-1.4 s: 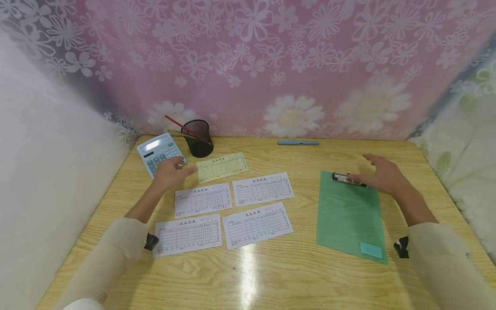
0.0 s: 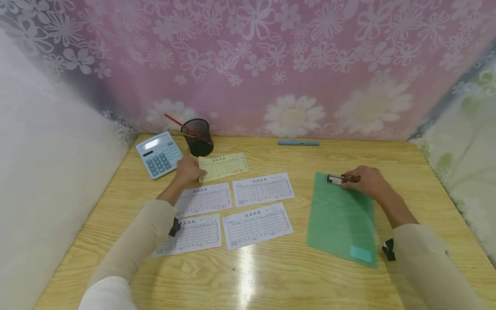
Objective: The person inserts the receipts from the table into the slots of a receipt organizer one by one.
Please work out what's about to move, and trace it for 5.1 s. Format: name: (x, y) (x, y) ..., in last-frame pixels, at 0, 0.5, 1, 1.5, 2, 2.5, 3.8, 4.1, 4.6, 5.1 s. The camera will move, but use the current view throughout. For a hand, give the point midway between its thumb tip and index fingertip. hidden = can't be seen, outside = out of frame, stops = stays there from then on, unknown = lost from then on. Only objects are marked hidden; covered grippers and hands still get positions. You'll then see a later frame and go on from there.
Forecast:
green clipboard: (343, 218) (339, 218) (328, 215) (330, 214) stops
yellow receipt: (223, 167) (229, 158) (256, 144) (303, 168) (327, 197) (338, 196) (340, 191) stops
left hand: (208, 173) (216, 158) (240, 147) (283, 166) (306, 189) (314, 190) (320, 182) (320, 179) (322, 180) (294, 172)

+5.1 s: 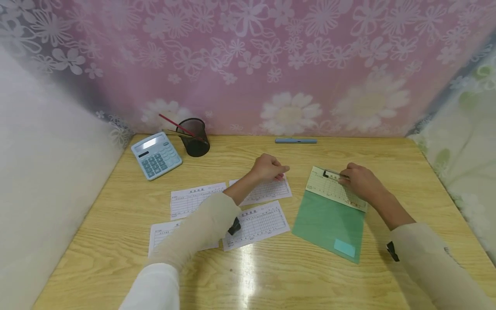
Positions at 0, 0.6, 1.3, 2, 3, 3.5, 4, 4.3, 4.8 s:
white receipt: (264, 190) (264, 190) (262, 188) (262, 181) (260, 174) (279, 173) (309, 185) (324, 190) (336, 195)
left hand: (291, 170) (244, 178) (240, 193) (244, 186) (243, 170) (260, 167) (289, 178) (302, 185) (314, 189)

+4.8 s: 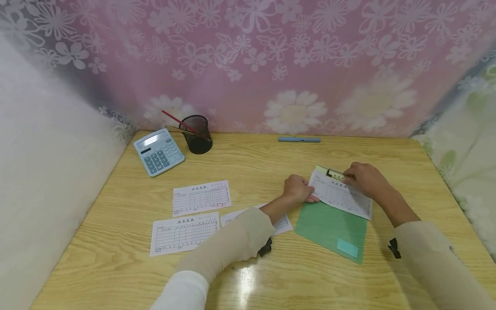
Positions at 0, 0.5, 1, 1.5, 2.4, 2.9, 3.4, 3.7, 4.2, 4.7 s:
white receipt: (340, 195) (345, 193) (345, 190) (346, 187) (352, 194) stops
left hand: (318, 189) (319, 187) (319, 185) (321, 183) (299, 177) (227, 175) (187, 189) (185, 199) (187, 200) (190, 188)

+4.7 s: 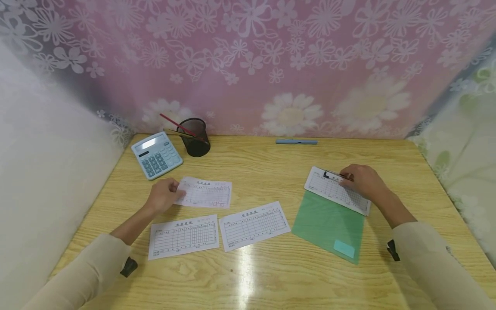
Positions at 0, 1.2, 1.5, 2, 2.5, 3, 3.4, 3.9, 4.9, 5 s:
white receipt with red writing: (203, 193) (273, 168) (304, 180) (329, 195) (337, 195) stops
left hand: (188, 191) (254, 167) (284, 175) (309, 187) (317, 190) (317, 189) (317, 186) (318, 184) (258, 187) (249, 191)

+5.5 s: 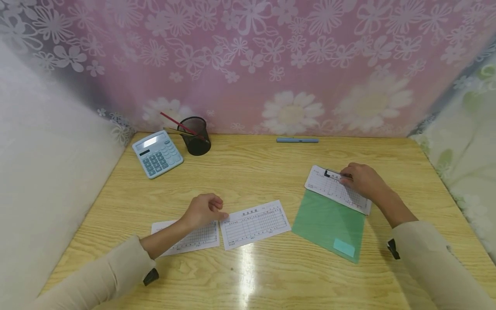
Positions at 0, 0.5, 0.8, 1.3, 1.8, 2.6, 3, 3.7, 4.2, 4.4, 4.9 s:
white receipt: (255, 225) (254, 221) (253, 214) (255, 204) (252, 198) (260, 175) (287, 184) (328, 197) (340, 197) (341, 196) (340, 192)
left hand: (231, 210) (234, 218) (234, 217) (236, 203) (237, 191) (242, 176) (266, 179) (305, 191) (317, 194) (317, 193) (317, 188)

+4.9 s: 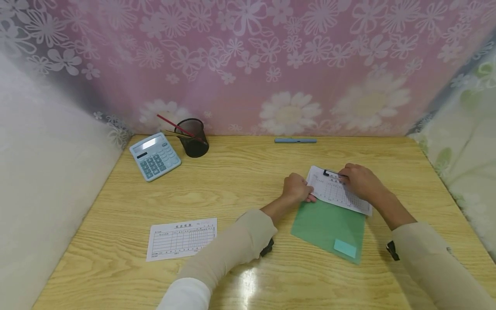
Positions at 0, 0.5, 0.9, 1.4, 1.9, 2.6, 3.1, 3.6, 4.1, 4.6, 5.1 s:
white receipt: (181, 239) (181, 239) (181, 239) (181, 239) (181, 239) (180, 241) (179, 239) (183, 236) (184, 221) (192, 222) (196, 215)
left hand: (316, 189) (317, 186) (318, 186) (296, 179) (231, 191) (178, 231) (177, 236) (179, 230) (181, 214) (184, 216) (188, 199)

